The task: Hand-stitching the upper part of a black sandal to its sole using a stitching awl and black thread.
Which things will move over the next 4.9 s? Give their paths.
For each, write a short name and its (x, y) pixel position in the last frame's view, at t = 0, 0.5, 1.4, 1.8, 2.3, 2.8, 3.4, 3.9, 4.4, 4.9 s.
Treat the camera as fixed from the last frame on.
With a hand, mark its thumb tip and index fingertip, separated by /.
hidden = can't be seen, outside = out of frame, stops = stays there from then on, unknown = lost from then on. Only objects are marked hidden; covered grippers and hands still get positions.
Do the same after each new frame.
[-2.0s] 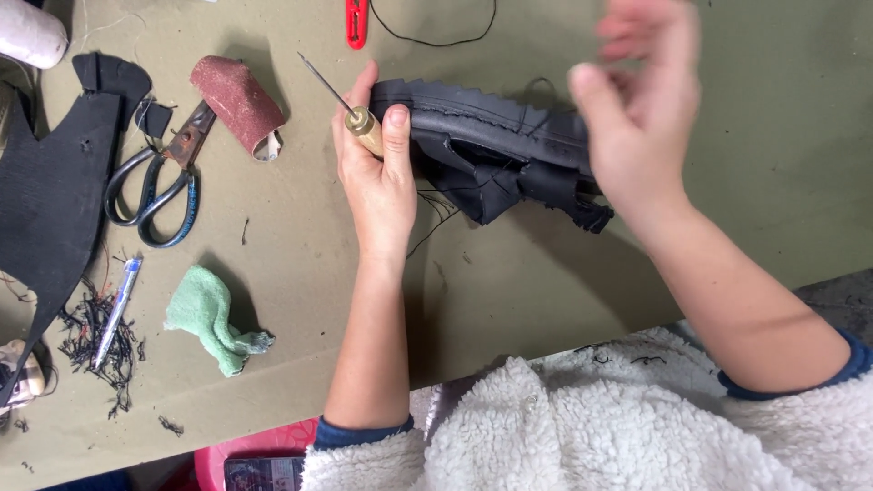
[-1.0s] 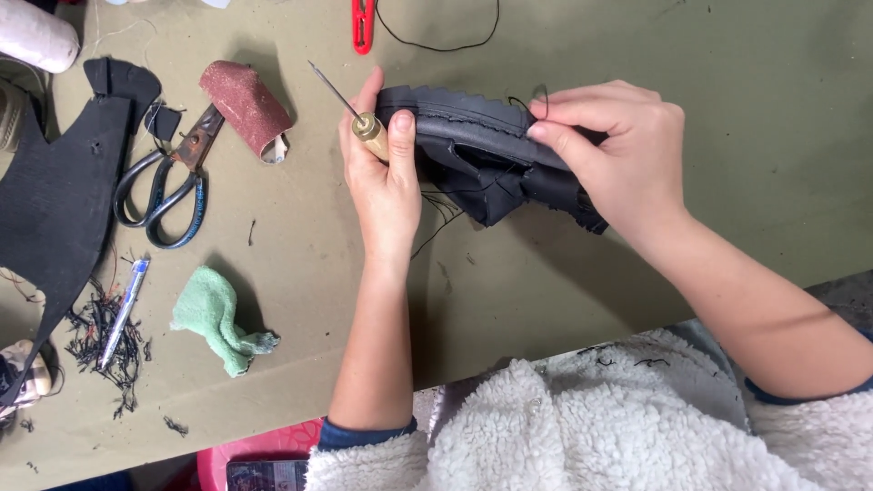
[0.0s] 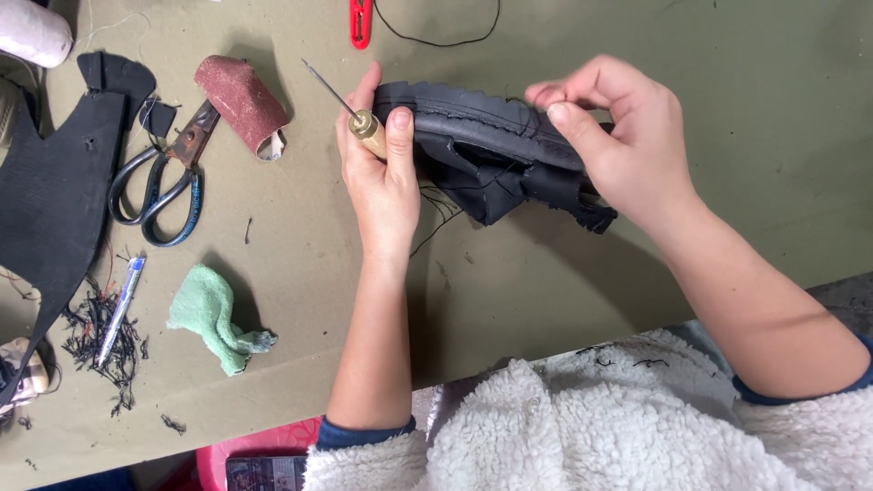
black stitching thread: (535, 104) (544, 102) (538, 88) (529, 92) (532, 92) (521, 103) (516, 91) (520, 77) (543, 66) (591, 82)
left hand: (400, 113)/(377, 74) (399, 113)/(404, 118) (398, 109)/(378, 71) stops
right hand: (558, 107)/(559, 101) (561, 132)/(525, 115) (537, 114)/(536, 102) (519, 117)/(516, 111) (542, 106)/(540, 124) (535, 111)/(539, 134) (532, 96)/(542, 124) (532, 80)/(550, 105) (547, 59)/(549, 73) (642, 23)/(636, 31)

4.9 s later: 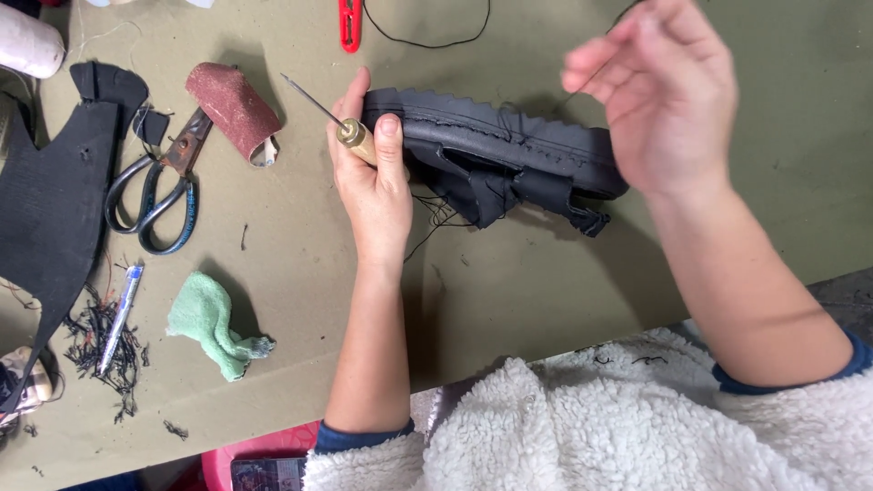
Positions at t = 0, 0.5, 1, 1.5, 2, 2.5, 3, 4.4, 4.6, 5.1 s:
black sandal: (494, 154) (500, 154) (499, 153) (499, 155) (496, 159) (493, 153) (494, 139) stops
wooden-handled stitching awl: (349, 132) (350, 131) (351, 132) (350, 134) (350, 137) (423, 208) (479, 191) (414, 196) (458, 189) (461, 186)
black stitching thread: (580, 87) (654, 130) (691, 141) (689, 127) (718, 125) stops
left hand: (387, 120)/(362, 78) (387, 119)/(365, 79) (389, 119)/(364, 79) (387, 122)/(365, 80) (388, 125)/(364, 84) (455, 185)/(453, 187) (516, 197)/(483, 193) (458, 201)/(450, 217) (486, 199)/(473, 210) (486, 192)/(472, 205)
right hand: (629, 28)/(622, 37) (768, 62)/(754, 73) (817, 93)/(808, 96) (871, 126)/(837, 124) (544, 174)/(541, 103) (499, 178)/(544, 85) (505, 172)/(550, 76) (498, 167)/(551, 68) (499, 166)/(550, 70) (501, 173)/(548, 74)

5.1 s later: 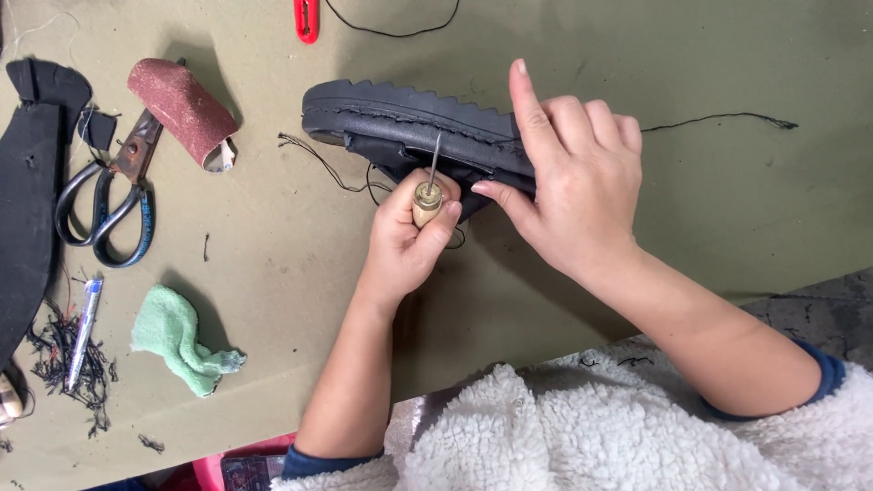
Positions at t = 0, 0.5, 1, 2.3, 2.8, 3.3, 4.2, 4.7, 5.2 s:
black sandal: (461, 139) (463, 141) (464, 144) (459, 149) (453, 149) (463, 160) stops
wooden-handled stitching awl: (428, 195) (432, 195) (429, 203) (287, 202) (136, 200) (305, 154) stops
black stitching thread: (707, 117) (707, 117) (707, 117) (707, 117) (707, 117) (720, 128) (614, 155) (618, 158) (613, 177)
left hand: (455, 201)/(441, 216) (460, 202)/(446, 214) (459, 208)/(443, 221) (331, 223)/(321, 222) (172, 175)/(150, 137) (341, 154)/(308, 99) stops
right hand: (469, 183)/(519, 70) (517, 156)/(517, 107) (525, 136)/(531, 139) (529, 125)/(534, 132) (534, 130)/(536, 125) (538, 147)/(542, 153) (609, 177)/(617, 152) (628, 171)/(625, 169) (618, 190)/(623, 190)

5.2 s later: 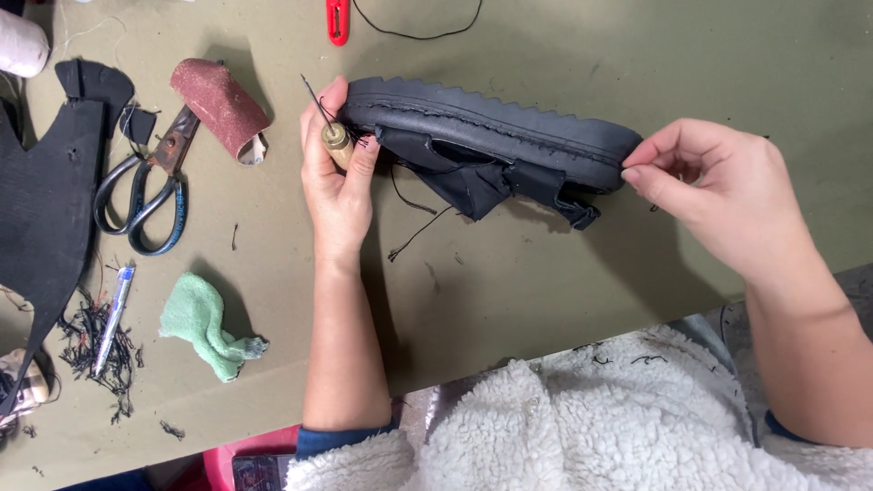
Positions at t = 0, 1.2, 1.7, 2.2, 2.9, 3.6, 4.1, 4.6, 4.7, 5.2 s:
black sandal: (483, 145) (487, 145) (487, 145) (488, 143) (483, 118) (483, 101) (479, 126) (478, 130) (477, 127) (477, 119)
wooden-handled stitching awl: (334, 135) (336, 135) (337, 136) (336, 136) (270, 161) (478, 209) (461, 211) (444, 184) (450, 186) (465, 195)
black stitching thread: (623, 168) (638, 174) (649, 168) (663, 163) (690, 153) stops
left hand: (370, 134)/(342, 89) (372, 137)/(345, 89) (373, 137)/(346, 90) (372, 139)/(344, 92) (303, 149)/(270, 130) (499, 215)/(501, 196) (478, 221)/(494, 202) (452, 200)/(444, 213) (457, 199)/(428, 226) (475, 209)/(442, 220)
right hand: (629, 175)/(634, 175) (636, 177)/(662, 159) (665, 168)/(684, 154) unknown

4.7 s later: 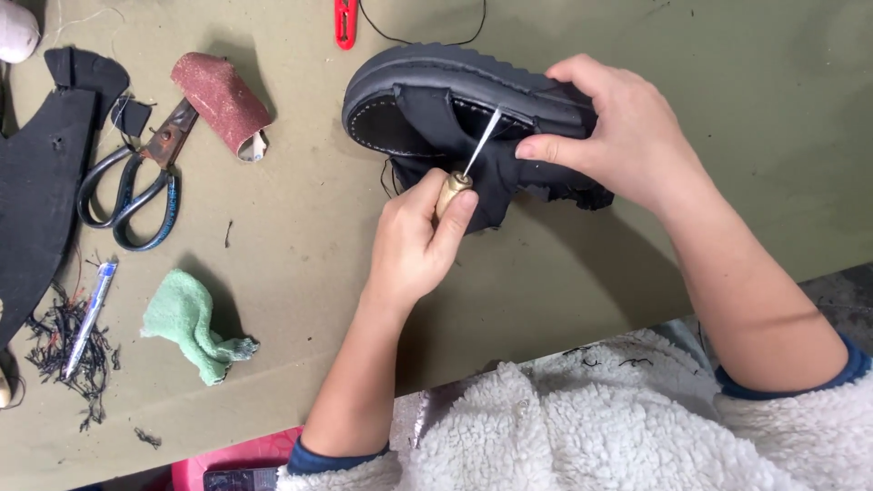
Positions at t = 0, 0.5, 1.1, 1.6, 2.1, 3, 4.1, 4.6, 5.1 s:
wooden-handled stitching awl: (460, 181) (470, 193) (470, 188) (474, 191) (483, 193) (495, 195) (499, 191) (498, 186) (500, 166)
left hand: (467, 194)/(436, 220) (480, 207)/(446, 217) (476, 203)/(448, 212) (482, 203)/(453, 215) (492, 204)/(465, 220) (506, 205)/(485, 216) (509, 203)/(488, 213) (508, 199)/(484, 211) (493, 195)/(482, 211)
right hand: (521, 151)/(546, 94) (521, 147)/(549, 92) (523, 143)/(552, 92) (519, 148)/(551, 94) (515, 152)/(548, 97) (516, 165)/(550, 113) (516, 172)/(550, 120) (511, 165)/(550, 113) (514, 148)/(549, 95)

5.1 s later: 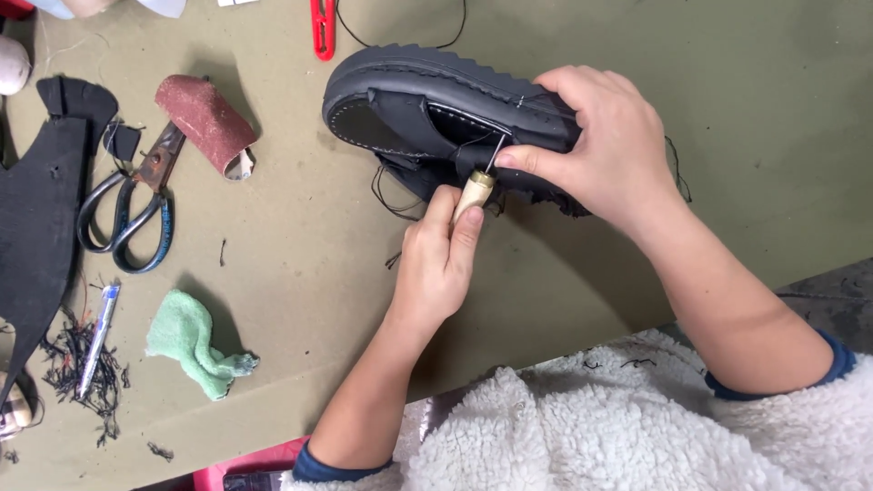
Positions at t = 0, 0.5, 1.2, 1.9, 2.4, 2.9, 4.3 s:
black stitching thread: (677, 164) (677, 164) (614, 110) (566, 70) (537, 67) (505, 63) (523, 91)
right hand: (495, 160)/(530, 102) (494, 168)/(527, 110) (533, 150)/(532, 95) (607, 39)/(604, 60) unknown

